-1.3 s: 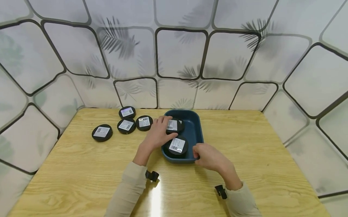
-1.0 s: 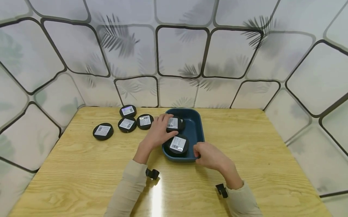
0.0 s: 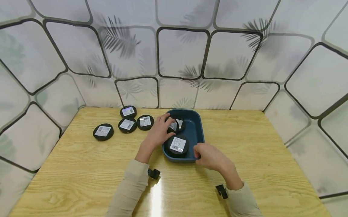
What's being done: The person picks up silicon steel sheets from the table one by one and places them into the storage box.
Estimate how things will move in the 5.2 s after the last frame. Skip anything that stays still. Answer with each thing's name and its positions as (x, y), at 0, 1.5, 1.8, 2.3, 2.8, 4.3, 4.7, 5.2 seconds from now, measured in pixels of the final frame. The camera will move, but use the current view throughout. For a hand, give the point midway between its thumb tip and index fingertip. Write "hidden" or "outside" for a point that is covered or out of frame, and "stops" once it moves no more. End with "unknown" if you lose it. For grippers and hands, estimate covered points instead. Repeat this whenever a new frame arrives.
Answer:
round black labeled disc: (171, 125) (176, 122) stops
left hand: (175, 127) (174, 125) (174, 124) (172, 130) (172, 128) (159, 126) (139, 129) (112, 130)

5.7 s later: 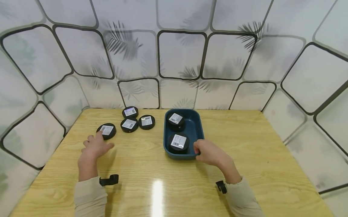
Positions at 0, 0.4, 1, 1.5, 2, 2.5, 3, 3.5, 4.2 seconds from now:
left hand: (107, 138) (108, 143) (112, 143) (116, 142) (112, 138) (106, 134) (107, 131) (107, 130) (109, 129)

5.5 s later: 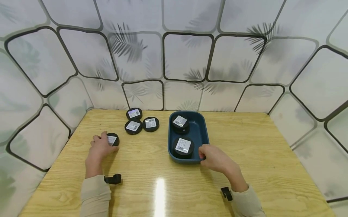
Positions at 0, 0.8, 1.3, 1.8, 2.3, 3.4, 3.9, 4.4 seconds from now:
round black labeled disc: (110, 140) (113, 142) (112, 140) (111, 138) (113, 137) (122, 136) (124, 137) (125, 137)
left hand: (111, 139) (114, 140) (113, 138) (113, 135) (116, 135) (124, 134) stops

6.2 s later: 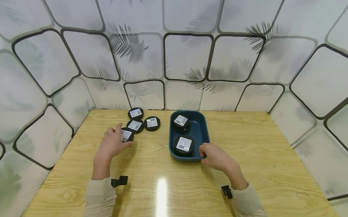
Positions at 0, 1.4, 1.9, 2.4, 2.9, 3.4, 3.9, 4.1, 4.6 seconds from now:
round black labeled disc: (125, 136) (131, 135) (132, 135) (135, 136) (136, 136) (137, 136) (138, 136) (140, 136) (142, 137)
left hand: (127, 133) (132, 132) (134, 132) (136, 133) (138, 133) (140, 133) (140, 134) (142, 134) (144, 134)

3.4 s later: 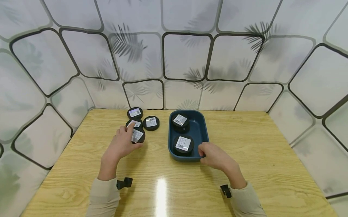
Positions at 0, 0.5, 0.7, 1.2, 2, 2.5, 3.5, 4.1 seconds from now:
round black labeled disc: (136, 136) (137, 136) (139, 135) (141, 136) (144, 136) (145, 135) (149, 136) (152, 136)
left hand: (139, 133) (139, 133) (141, 133) (143, 134) (145, 134) (147, 133) (151, 135) (154, 135)

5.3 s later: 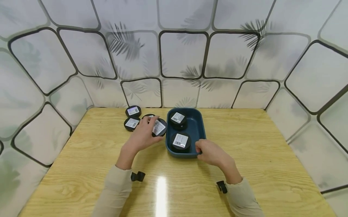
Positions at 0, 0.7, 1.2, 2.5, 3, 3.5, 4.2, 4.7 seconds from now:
round black labeled disc: (158, 127) (166, 121) (169, 118) (177, 119) (178, 119) (178, 118) stops
left hand: (161, 127) (168, 121) (172, 118) (179, 119) stops

